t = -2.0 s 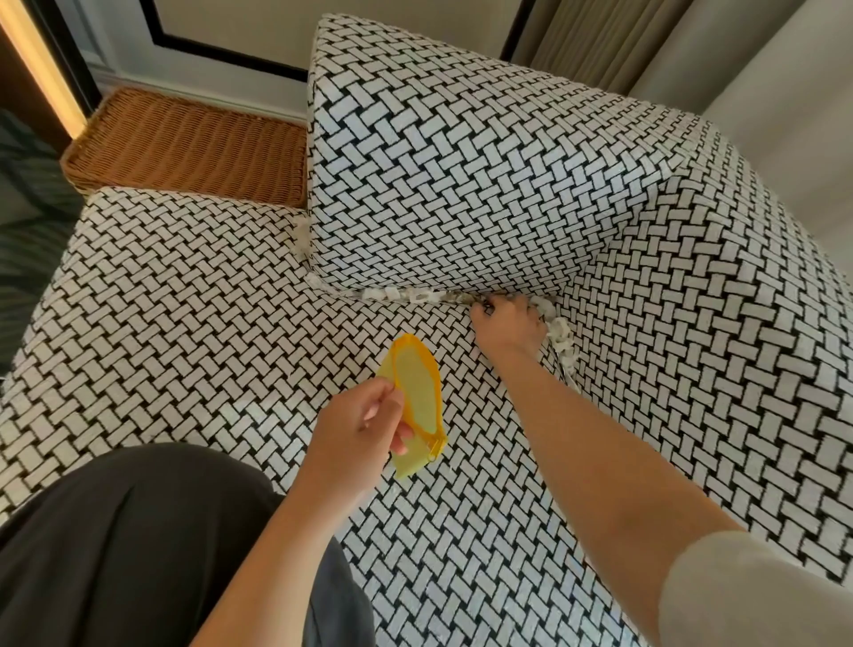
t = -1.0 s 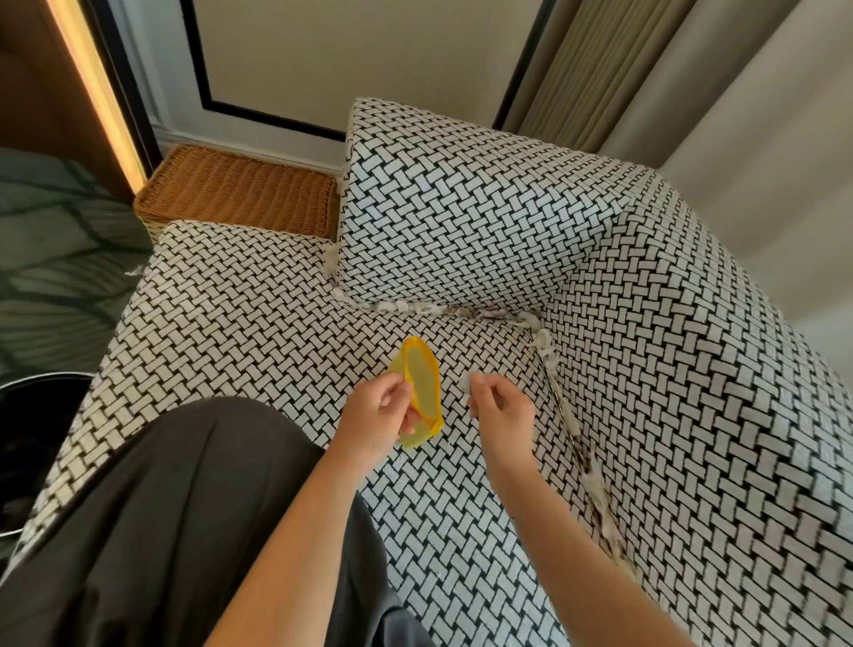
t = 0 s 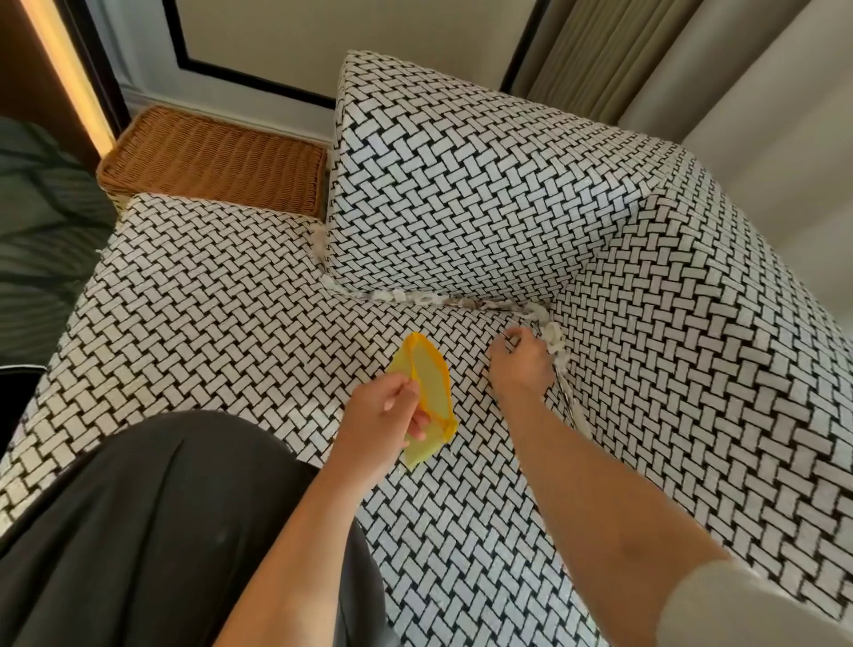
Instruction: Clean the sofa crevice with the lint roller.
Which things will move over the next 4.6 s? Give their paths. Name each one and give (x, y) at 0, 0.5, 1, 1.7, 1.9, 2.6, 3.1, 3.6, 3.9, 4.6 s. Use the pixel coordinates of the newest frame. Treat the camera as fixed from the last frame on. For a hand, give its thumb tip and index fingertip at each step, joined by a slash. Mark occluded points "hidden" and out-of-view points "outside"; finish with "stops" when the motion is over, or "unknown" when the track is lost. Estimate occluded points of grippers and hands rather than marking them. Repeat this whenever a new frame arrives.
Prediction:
yellow mesh zip pouch: (424, 395) (430, 382) (431, 381) (429, 382) (428, 383) (435, 439) (432, 438) (433, 411) (432, 407) (437, 401)
small silver coin: hidden hidden hidden hidden (511, 308) (472, 436) hidden hidden hidden hidden
left hand: (416, 383)/(420, 411) (421, 376)/(428, 402) (424, 373)/(430, 401) (422, 375)/(429, 402) (423, 379)/(426, 405) (424, 429)/(435, 452) (418, 425)/(427, 446) (423, 404)/(433, 432) (428, 401)/(434, 431) (437, 396)/(443, 423)
right hand: (500, 335)/(510, 331) (493, 311)/(515, 310) (493, 303)/(514, 311) (504, 308)/(506, 309) (512, 325)/(510, 310) (489, 423)/(477, 422) (509, 392)/(487, 382) (508, 356)/(526, 338) (538, 342)/(545, 335) (541, 330)/(540, 326)

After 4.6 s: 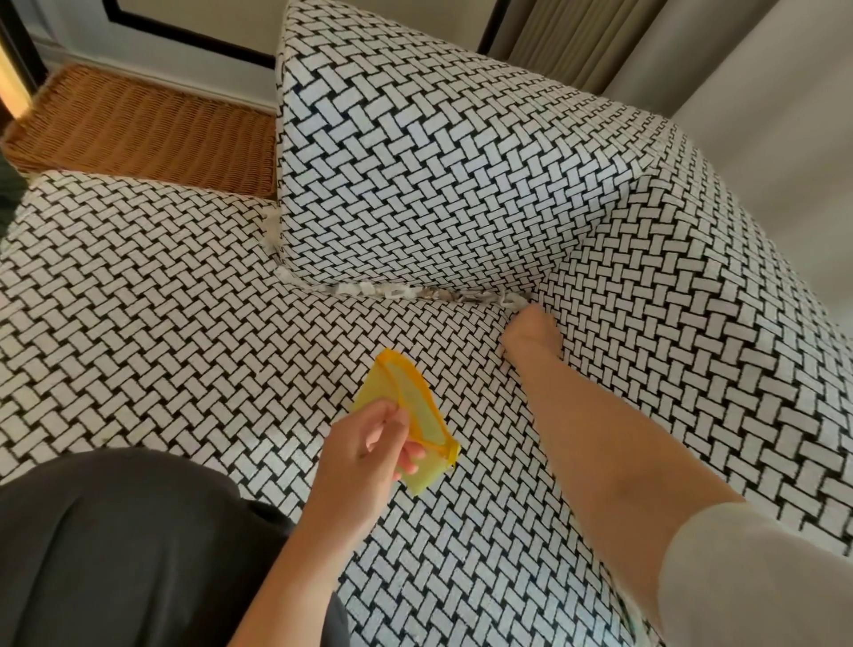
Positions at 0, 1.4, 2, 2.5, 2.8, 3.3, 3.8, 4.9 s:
yellow mesh zip pouch: (408, 416) (406, 431) (397, 478) (413, 472) (416, 471) (413, 450) (418, 448) (413, 460)
small silver coin: hidden (492, 371) (489, 467) (427, 451) hidden hidden hidden hidden
left hand: (409, 412)/(416, 441) (405, 429)/(412, 461) (393, 483)/(400, 512) (407, 467)/(422, 507) (401, 457)/(412, 490) (405, 440)/(416, 475) (412, 437)/(418, 476) (405, 449)/(416, 485)
right hand: (522, 322)/(521, 317) (491, 390)/(489, 373) (494, 488)/(490, 462) (442, 438)/(442, 410) (496, 408)/(493, 390) (523, 360)/(532, 347) (519, 356)/(517, 367) (482, 406)/(465, 437)

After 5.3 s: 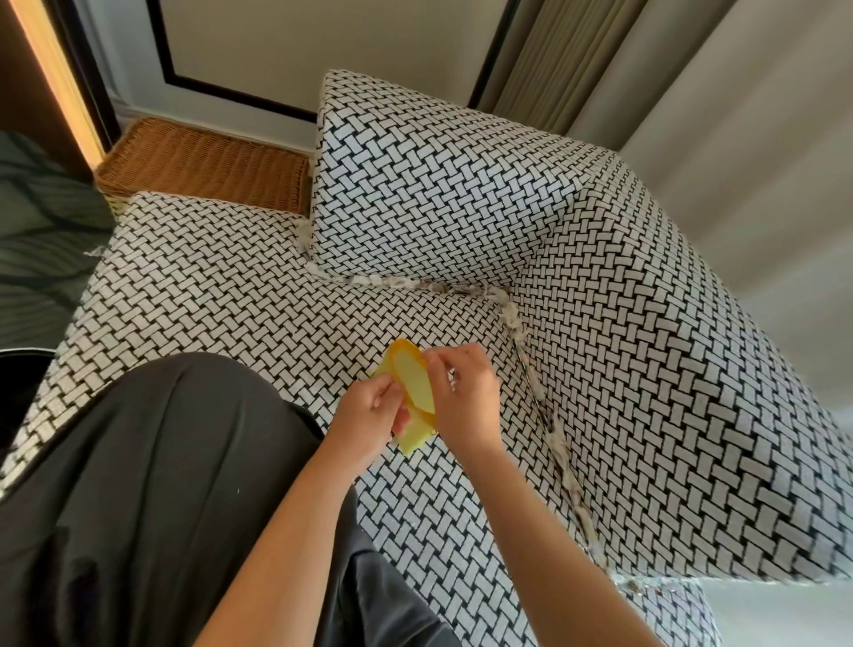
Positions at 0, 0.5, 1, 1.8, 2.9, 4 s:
right hand: (433, 353)/(425, 355) (498, 365)/(511, 359) (515, 349)/(517, 349) (499, 346)/(494, 355) (510, 365)/(525, 366) (519, 361)/(521, 367)

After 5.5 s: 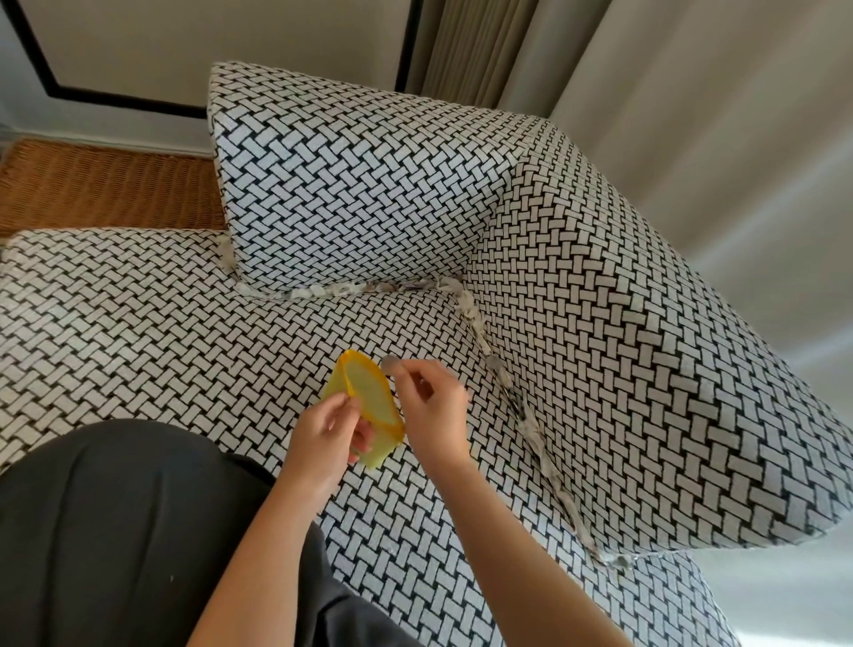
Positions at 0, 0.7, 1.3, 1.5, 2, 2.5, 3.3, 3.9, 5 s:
yellow mesh zip pouch: (367, 403) (368, 398) (368, 399) (369, 400) (371, 407) (380, 427) stops
left hand: (357, 398)/(370, 421) (357, 393)/(369, 418) (360, 395)/(372, 416) (358, 395)/(370, 417) (361, 407)/(373, 432) (366, 424)/(379, 447) stops
right hand: (391, 364)/(383, 373) (452, 339)/(456, 317) (493, 365)/(491, 367) (493, 369)/(491, 368) (488, 369)/(491, 370) (494, 378)/(499, 361) (480, 410)/(480, 388) (509, 402)/(501, 395) (517, 417)/(517, 416)

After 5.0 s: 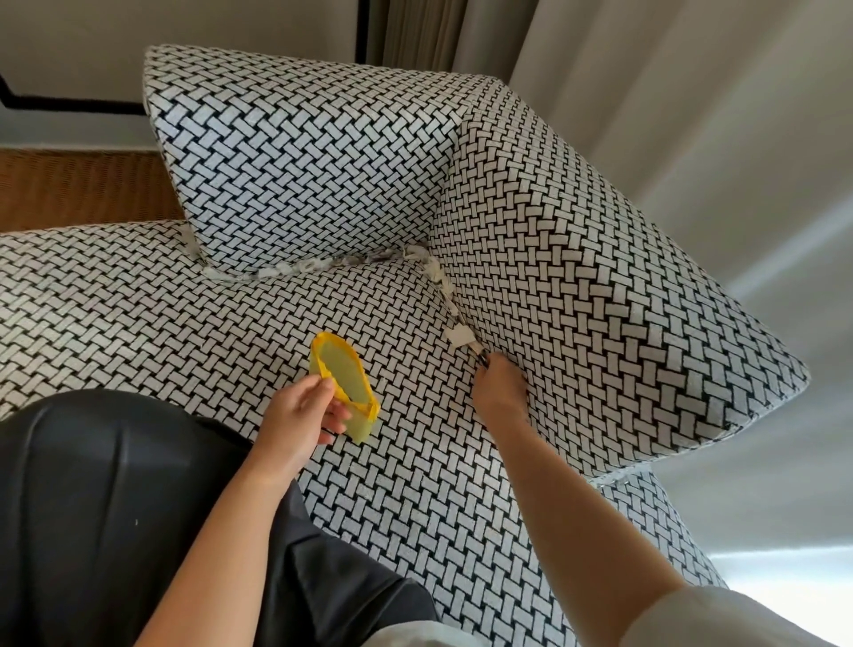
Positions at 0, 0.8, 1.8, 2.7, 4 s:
yellow mesh zip pouch: (345, 383) (344, 384) (346, 391) (363, 409) (363, 407)
left hand: (330, 377)/(346, 397) (329, 380)/(346, 400) (334, 391)/(348, 412) (348, 401)/(363, 424) (351, 402)/(361, 425)
right hand: (484, 368)/(486, 368) (480, 369)/(482, 364) (456, 391)/(457, 402) (478, 392)/(488, 370) (464, 373)/(465, 378)

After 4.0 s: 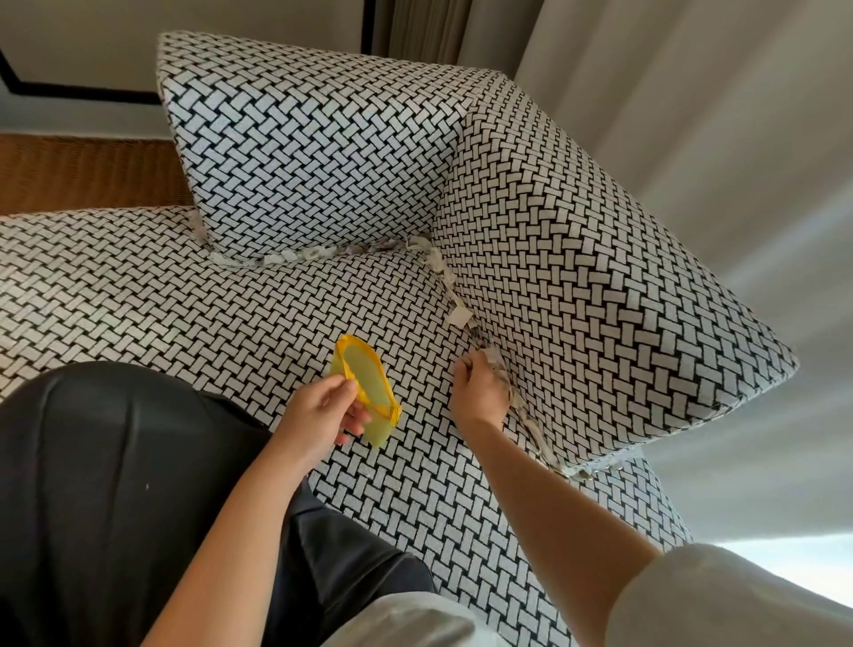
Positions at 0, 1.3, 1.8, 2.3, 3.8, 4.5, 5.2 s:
right hand: (464, 359)/(465, 365) (472, 369)/(471, 362) (482, 368)/(476, 375) (473, 364)/(463, 377) (443, 335)/(474, 329) (432, 390)/(457, 360) (498, 417)/(520, 388)

